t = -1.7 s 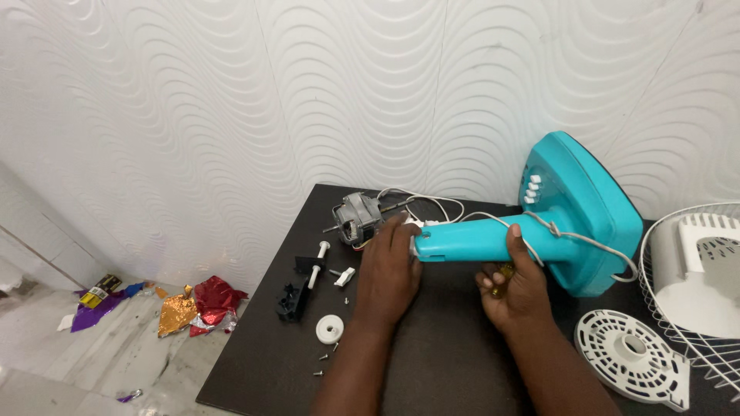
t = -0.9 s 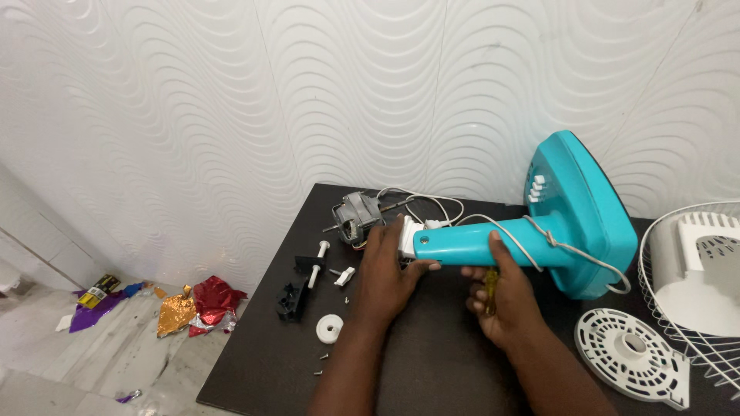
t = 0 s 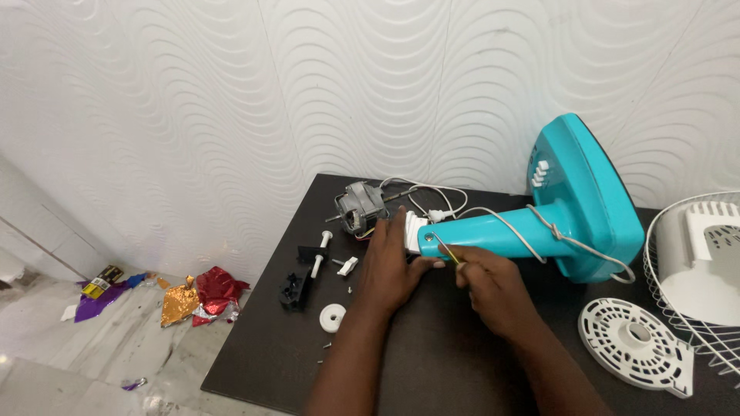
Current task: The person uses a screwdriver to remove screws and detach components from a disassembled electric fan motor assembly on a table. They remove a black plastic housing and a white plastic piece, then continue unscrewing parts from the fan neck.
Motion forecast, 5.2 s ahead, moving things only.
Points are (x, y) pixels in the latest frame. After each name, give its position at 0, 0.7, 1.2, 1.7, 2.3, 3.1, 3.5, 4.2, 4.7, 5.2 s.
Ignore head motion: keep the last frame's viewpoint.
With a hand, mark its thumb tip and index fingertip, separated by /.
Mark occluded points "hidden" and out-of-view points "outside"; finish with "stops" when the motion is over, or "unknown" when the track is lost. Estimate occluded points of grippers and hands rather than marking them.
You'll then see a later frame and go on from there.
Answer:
yellow-handled screwdriver: (452, 255) (467, 250) (473, 249) (471, 249) (472, 294) (461, 297) (453, 288) (455, 281) stops
left hand: (439, 265)/(398, 209) (440, 272)/(407, 211) (443, 276)/(413, 214) (431, 266)/(409, 213) (436, 273)/(409, 218) (431, 267)/(418, 219) (431, 268)/(417, 219) (431, 270)/(420, 223) (431, 270)/(415, 227) (432, 270)/(414, 227)
right hand: (460, 268)/(441, 250) (450, 266)/(461, 229) (461, 250)/(470, 241) (456, 251)/(464, 240) (460, 293)/(466, 276) (453, 289)/(467, 301) (441, 294)/(462, 309) (454, 290)/(463, 281) (457, 293)/(466, 295) (459, 286)/(467, 283)

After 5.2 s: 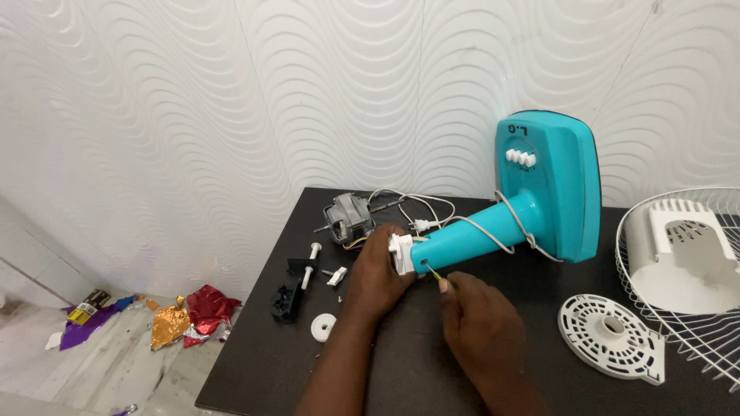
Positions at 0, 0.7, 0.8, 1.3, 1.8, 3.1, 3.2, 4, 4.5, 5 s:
turquoise fan base with neck: (524, 210) (522, 210) (522, 211) (527, 216) (510, 208) stops
yellow-handled screwdriver: (439, 280) (440, 289) (442, 290) (443, 289) (443, 292) (441, 302) (446, 303) (442, 301) (443, 299) (448, 301)
left hand: (418, 272)/(399, 231) (417, 270)/(397, 231) (416, 271)/(397, 230) (417, 249)/(395, 230) (414, 246)/(390, 241) (411, 246)/(388, 244) (412, 245)/(387, 244) (427, 258)/(392, 246) stops
right hand: (443, 286)/(452, 282) (435, 296)/(440, 271) (433, 296)/(445, 271) (436, 292)/(446, 268) (434, 294)/(445, 271) (427, 294)/(441, 288) (430, 294)/(443, 293) (428, 301)/(435, 287) (429, 295)/(439, 286) (430, 293)/(450, 297)

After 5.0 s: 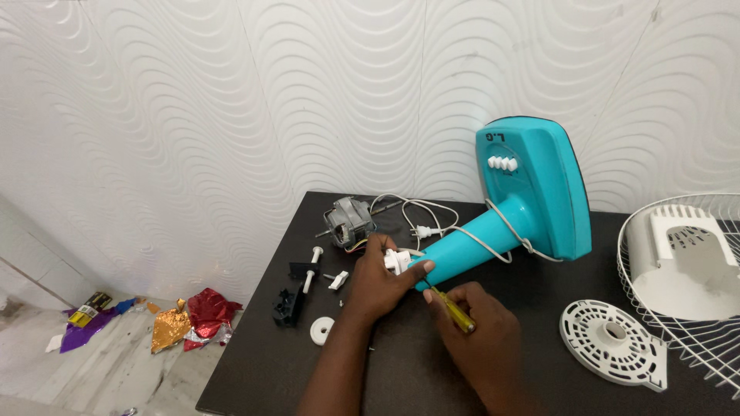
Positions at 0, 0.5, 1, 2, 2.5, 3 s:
right hand: (432, 299)/(453, 303) (429, 303)/(439, 290) (437, 294)/(443, 286) (439, 294)/(445, 276) (437, 296)/(447, 285) (436, 298)/(446, 286)

